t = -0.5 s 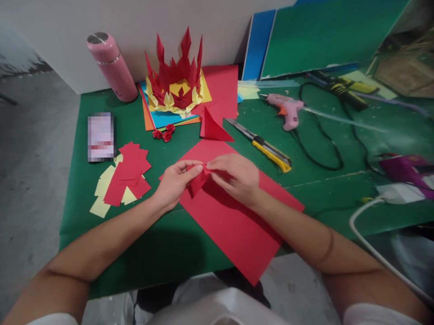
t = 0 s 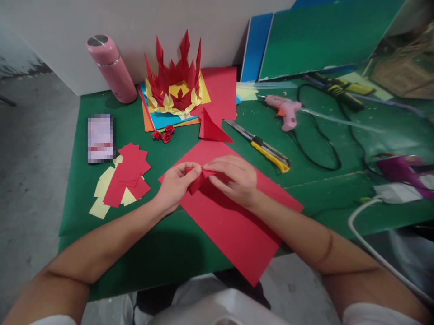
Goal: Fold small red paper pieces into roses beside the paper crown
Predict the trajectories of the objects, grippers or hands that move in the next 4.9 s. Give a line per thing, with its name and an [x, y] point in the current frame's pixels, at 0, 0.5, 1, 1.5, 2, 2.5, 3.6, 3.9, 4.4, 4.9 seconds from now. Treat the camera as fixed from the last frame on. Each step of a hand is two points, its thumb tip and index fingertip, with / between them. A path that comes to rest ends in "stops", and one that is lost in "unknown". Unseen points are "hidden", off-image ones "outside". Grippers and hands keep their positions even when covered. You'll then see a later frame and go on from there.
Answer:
small folded red paper piece: [198, 179] [196, 177] [196, 176] [196, 174] [192, 172] [191, 170] [191, 170] [190, 173] [202, 173] [201, 177]
left hand: [206, 165]/[199, 169] [206, 167]/[195, 165] [206, 170]/[198, 167] [206, 171]/[200, 163] [205, 172]/[200, 161] [204, 171]/[199, 160] [202, 171]/[196, 159] [200, 169]/[194, 159] [209, 174]/[193, 161] [208, 173]/[195, 164]
right hand: [209, 172]/[203, 170] [207, 172]/[204, 173] [207, 173]/[203, 173] [208, 173]/[200, 169] [207, 174]/[195, 169] [209, 174]/[195, 166] [207, 175]/[193, 166] [207, 175]/[190, 167] [203, 170]/[207, 170] [203, 171]/[211, 174]

